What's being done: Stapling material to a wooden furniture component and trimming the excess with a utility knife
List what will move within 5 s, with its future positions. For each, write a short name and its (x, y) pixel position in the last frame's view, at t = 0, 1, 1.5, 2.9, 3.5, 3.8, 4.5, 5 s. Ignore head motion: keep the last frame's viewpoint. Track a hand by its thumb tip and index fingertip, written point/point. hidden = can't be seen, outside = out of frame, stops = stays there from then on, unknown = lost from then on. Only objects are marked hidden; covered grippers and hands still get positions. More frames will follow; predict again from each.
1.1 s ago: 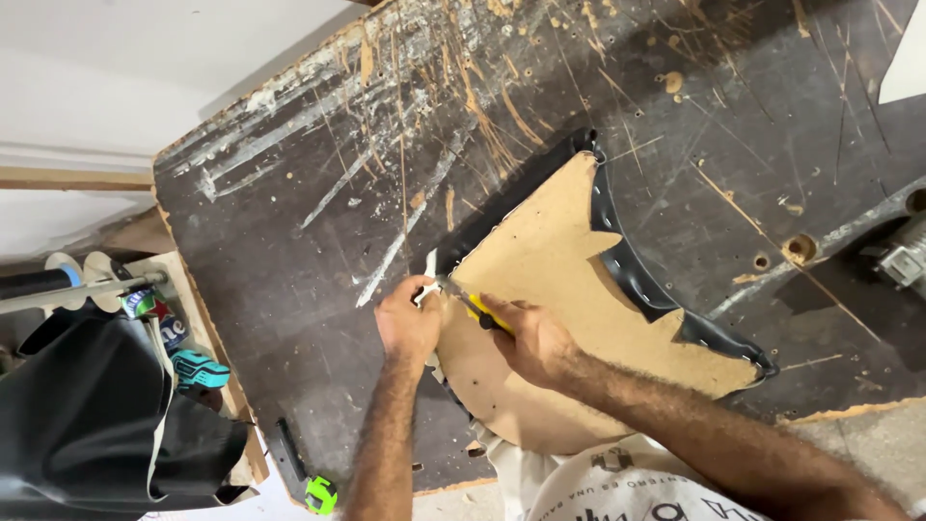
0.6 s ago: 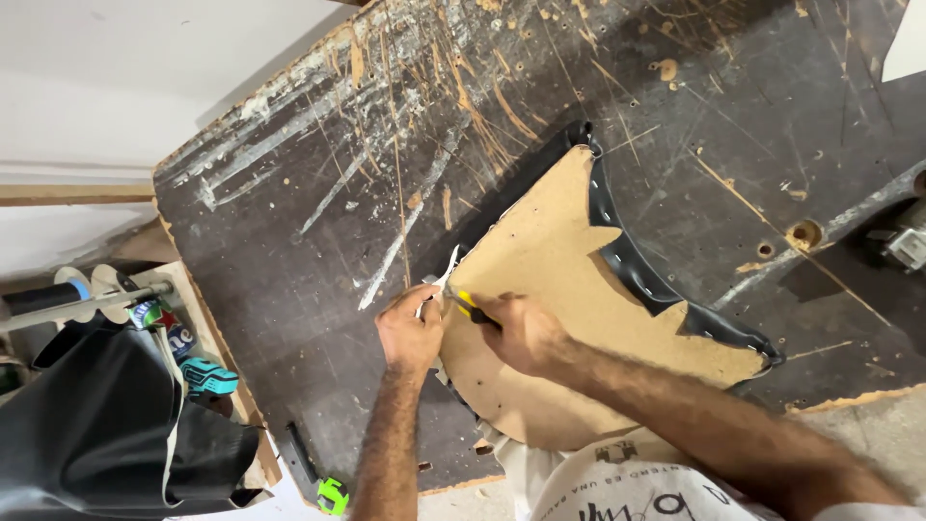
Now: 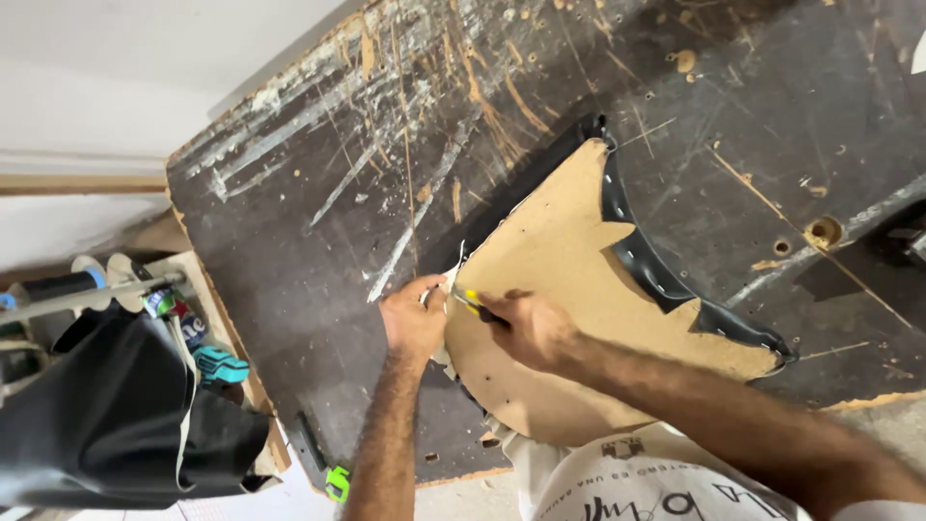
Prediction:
yellow utility knife: (476, 305) (462, 323) (469, 338) (470, 376) (644, 279) (631, 345) (538, 341) (494, 328)
triangular white-backed vinyl scrap: (444, 297) (446, 291) (444, 299) (431, 302) (352, 392) stops
long white-backed vinyl strip: (527, 457) (527, 457) (527, 457) (527, 457) (538, 472) (532, 460) (473, 398) (479, 402)
left hand: (439, 291)/(445, 282) (440, 283)/(440, 272) (435, 278)/(434, 268) (405, 277)/(402, 266) (489, 436)/(489, 437) (479, 389)/(468, 374) (455, 310)/(452, 306) (448, 320)/(451, 317)
right hand: (491, 324)/(473, 296) (483, 340)/(465, 319) (492, 357)/(477, 342) (494, 409)/(468, 388) (654, 295)/(648, 258) (648, 369)/(638, 330) (552, 368)/(538, 334) (513, 342)/(490, 320)

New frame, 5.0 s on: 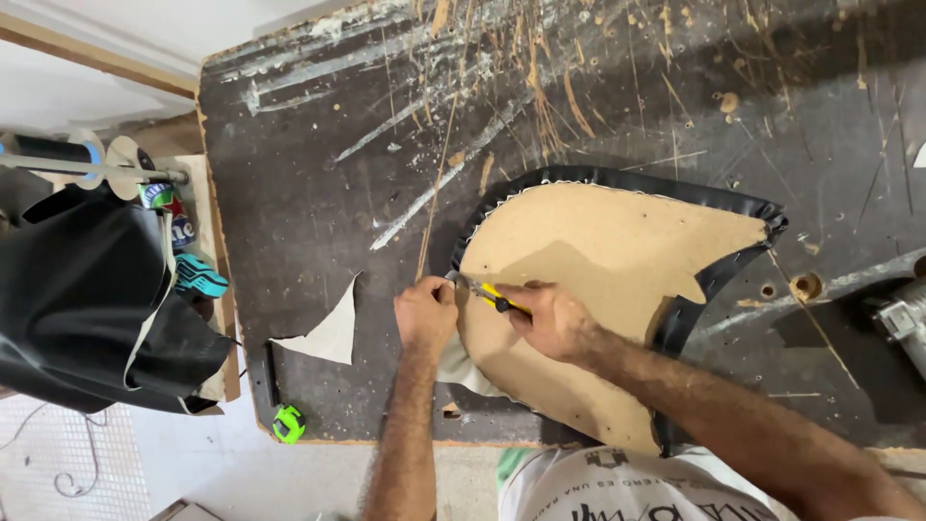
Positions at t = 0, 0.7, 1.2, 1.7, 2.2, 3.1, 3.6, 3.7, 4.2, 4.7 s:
yellow utility knife: (495, 297) (490, 300) (480, 313) (475, 320) (497, 342) (502, 344) (493, 351) (495, 354) (499, 365) (539, 374)
long white-backed vinyl strip: (459, 365) (458, 364) (457, 364) (459, 367) (453, 352) (461, 361) (452, 333) (453, 332) (445, 341) (435, 349)
left hand: (447, 284)/(449, 283) (445, 285)/(449, 286) (442, 282)/(446, 281) (444, 279)/(449, 278) (434, 271)/(436, 269) (452, 342)/(437, 335) (452, 334)/(452, 332) (452, 333)/(451, 333) (443, 327)/(444, 332) (423, 327)/(425, 338)
right hand: (509, 314)/(493, 289) (503, 316)/(487, 298) (494, 328)/(481, 316) (500, 337)/(481, 317) (511, 356)/(492, 333) (525, 352)/(498, 337) (513, 359)/(485, 347) (509, 359)/(483, 348) (524, 367)/(497, 360) (556, 372)/(528, 367)

